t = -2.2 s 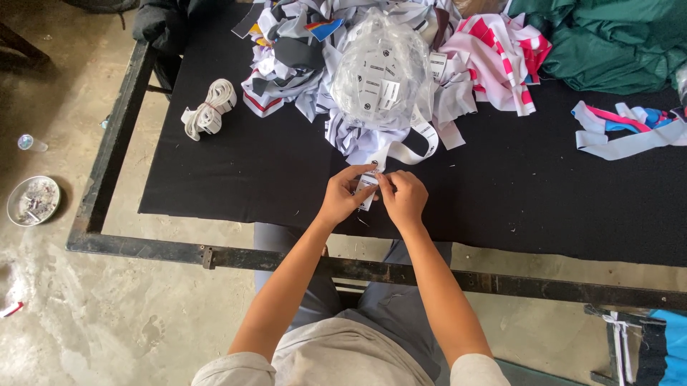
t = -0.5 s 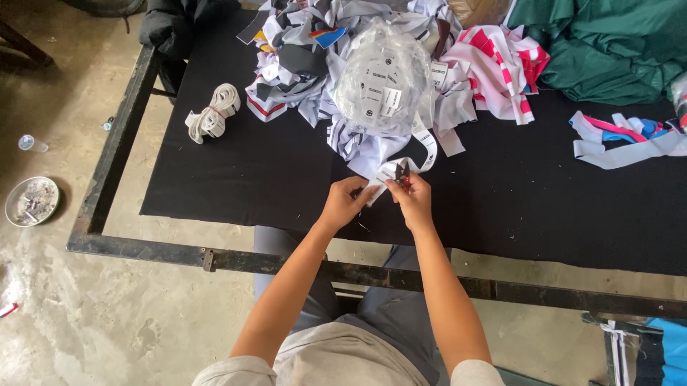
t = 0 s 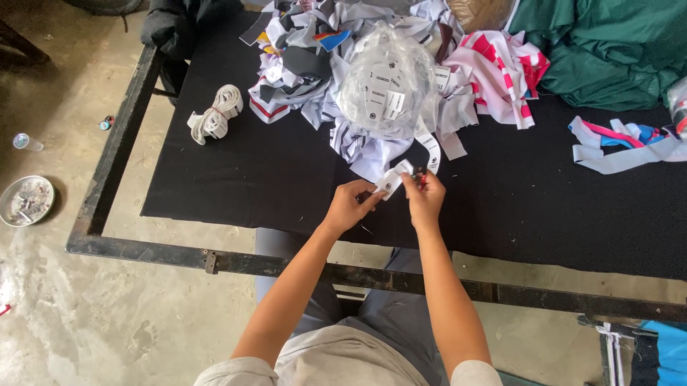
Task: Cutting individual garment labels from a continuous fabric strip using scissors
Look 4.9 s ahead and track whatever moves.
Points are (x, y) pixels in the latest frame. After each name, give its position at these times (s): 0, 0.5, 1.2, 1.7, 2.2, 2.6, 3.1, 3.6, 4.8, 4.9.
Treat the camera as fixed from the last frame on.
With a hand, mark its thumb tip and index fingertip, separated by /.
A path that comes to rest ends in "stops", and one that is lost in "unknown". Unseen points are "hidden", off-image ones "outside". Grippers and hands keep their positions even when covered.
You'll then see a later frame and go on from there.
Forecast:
long white printed label strip: (433, 153) (399, 176) (430, 146) (429, 160) (430, 167) (425, 165) (390, 176) (384, 177) (404, 157) (405, 157)
single white garment label: (393, 179) (394, 96) (381, 105) stops
small thread snip scissors: (420, 178) (419, 85) (406, 148) (396, 194) (431, 188) (431, 186) (406, 190) (403, 193) stops
left hand: (382, 194)/(379, 194) (382, 194)/(380, 192) (379, 189)/(379, 181) (381, 194)/(386, 187) (375, 184)/(365, 194) (372, 181)/(363, 166) (348, 163)/(350, 162) (365, 177)/(362, 174) (378, 186)/(378, 189) (379, 186)/(379, 189)
right hand: (402, 173)/(408, 184) (405, 90)/(415, 97) (397, 153)/(396, 149) (384, 187)/(378, 172) (417, 177)/(409, 160) (416, 175)/(413, 158) (398, 181)/(399, 167) (394, 185)/(390, 177) (385, 189)/(383, 186) (385, 187)/(391, 182)

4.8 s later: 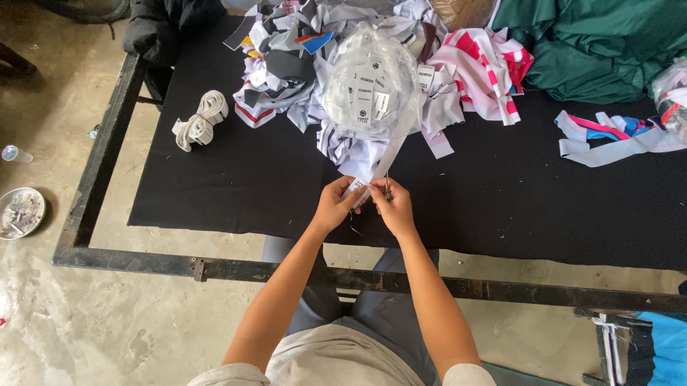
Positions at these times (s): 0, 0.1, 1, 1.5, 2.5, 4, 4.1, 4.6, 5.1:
small thread snip scissors: (386, 191) (386, 190) (378, 181) (379, 184) (372, 187) (372, 187) (371, 187) (371, 187) (376, 182)
right hand: (371, 189)/(370, 187) (371, 188)/(377, 182) (378, 182)/(373, 172) (380, 185)/(373, 178) (372, 188)/(369, 183) stops

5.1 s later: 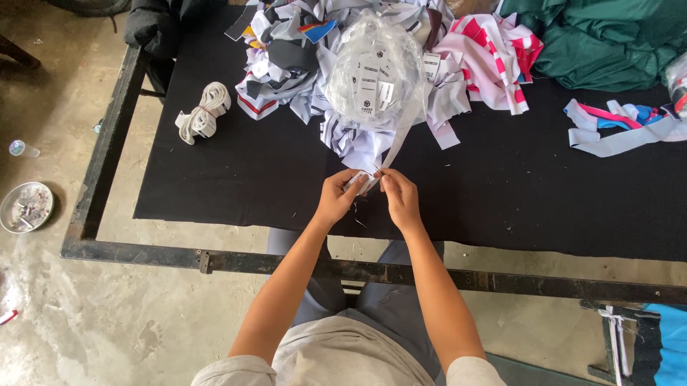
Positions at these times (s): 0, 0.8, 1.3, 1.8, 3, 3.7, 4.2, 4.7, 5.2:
long white printed label strip: (395, 148) (396, 150) (396, 155) (392, 150) (410, 178) (432, 171) (434, 168) (448, 164) (444, 161)
small thread snip scissors: (380, 173) (386, 187) (368, 217) (351, 235) (441, 180) (481, 186) (478, 179) (429, 185) (378, 192)
left hand: (365, 176)/(369, 178) (358, 172)/(362, 173) (360, 166)/(371, 171) (375, 191)/(375, 180) (374, 234)/(382, 233) (345, 171)/(351, 160) (343, 166)/(343, 154) (357, 171)/(354, 158) (352, 170)/(345, 145)
right hand: (386, 175)/(375, 175) (370, 186)/(371, 170) (364, 205)/(361, 209) (343, 221)/(339, 218) (426, 164)/(422, 154) (463, 164)/(468, 168) (454, 161)/(460, 155) (388, 178)/(380, 165) (373, 187)/(362, 166)

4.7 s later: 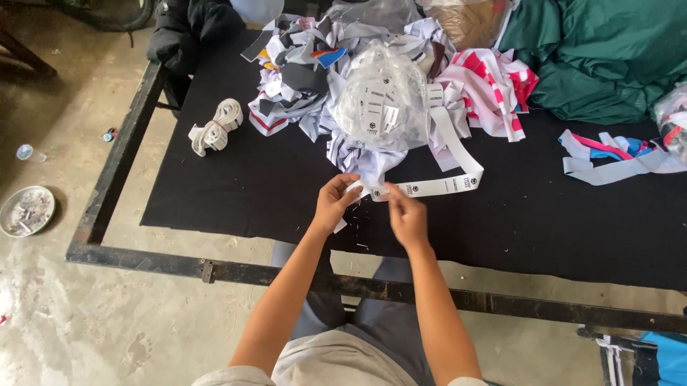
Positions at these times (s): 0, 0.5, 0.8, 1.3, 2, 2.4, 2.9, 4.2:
long white printed label strip: (449, 186) (445, 183) (446, 182) (443, 180) (439, 179) (441, 183) (436, 184) (422, 186)
small thread snip scissors: (431, 206) (382, 210) (387, 208) (440, 198) (445, 198) (392, 207) (386, 206) (410, 200)
left hand: (362, 189)/(359, 177) (357, 188)/(352, 164) (367, 200)/(354, 161) (365, 195)/(362, 180) (355, 186)/(351, 175) (359, 191)/(353, 178) (361, 194)/(357, 179) (376, 209)/(370, 211)
right hand: (392, 197)/(384, 184) (376, 205)/(367, 184) (377, 201)/(368, 187) (427, 190)/(434, 169) (436, 186)/(442, 171) (379, 200)/(375, 181) (375, 201)/(371, 183) (403, 188)/(390, 172)

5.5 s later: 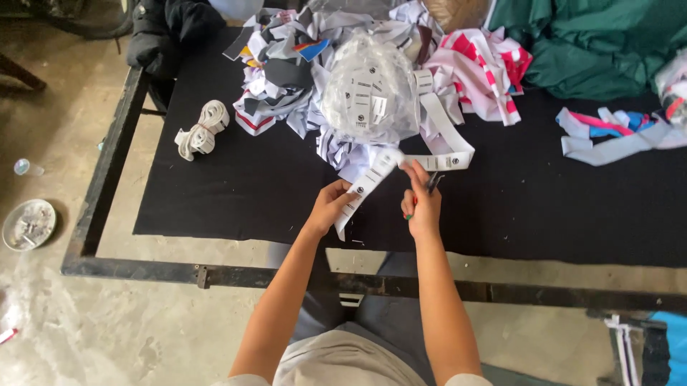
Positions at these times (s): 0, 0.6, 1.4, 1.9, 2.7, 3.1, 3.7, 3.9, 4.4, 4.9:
long white printed label strip: (413, 162) (413, 162) (417, 157) (414, 170) (419, 171) (424, 169) (427, 169) (427, 169) (426, 169) (421, 172)
small thread snip scissors: (430, 186) (402, 192) (427, 186) (405, 192) (415, 190) (429, 190) (430, 191) (430, 191) (428, 188) (402, 193)
left hand: (359, 194)/(358, 193) (366, 200)/(363, 195) (363, 196)/(362, 193) (362, 194)/(358, 179) (371, 204)/(370, 199) (365, 200)/(366, 198) (354, 189)/(353, 188) (350, 186)/(350, 183) (345, 182)/(347, 176) (342, 180)/(343, 173)
right hand: (415, 175)/(414, 160) (386, 188)/(376, 176) (407, 178)/(423, 165) (392, 187)/(382, 171) (403, 183)/(397, 164) (417, 179)/(416, 159) (417, 180)/(418, 160) (416, 180)/(417, 161) (414, 180)/(416, 160) (383, 191)/(382, 168)

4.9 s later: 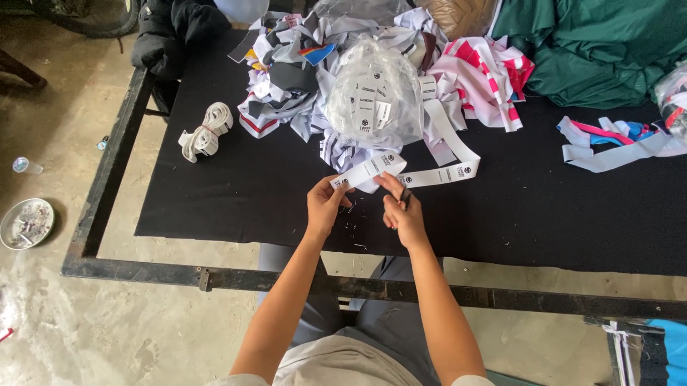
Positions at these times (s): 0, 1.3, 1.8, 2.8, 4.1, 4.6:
small thread snip scissors: (405, 198) (414, 197) (412, 198) (409, 200) (421, 198) (413, 198)
left hand: (345, 184)/(346, 177) (337, 184)/(344, 170) (341, 183)/(348, 173) (366, 196)/(366, 182) (371, 210)/(372, 193) (364, 202)/(369, 187)
right hand: (386, 196)/(385, 173) (399, 191)/(402, 167) (394, 193)/(395, 172) (389, 195)/(382, 184) (404, 190)/(405, 169) (395, 193)/(394, 172)

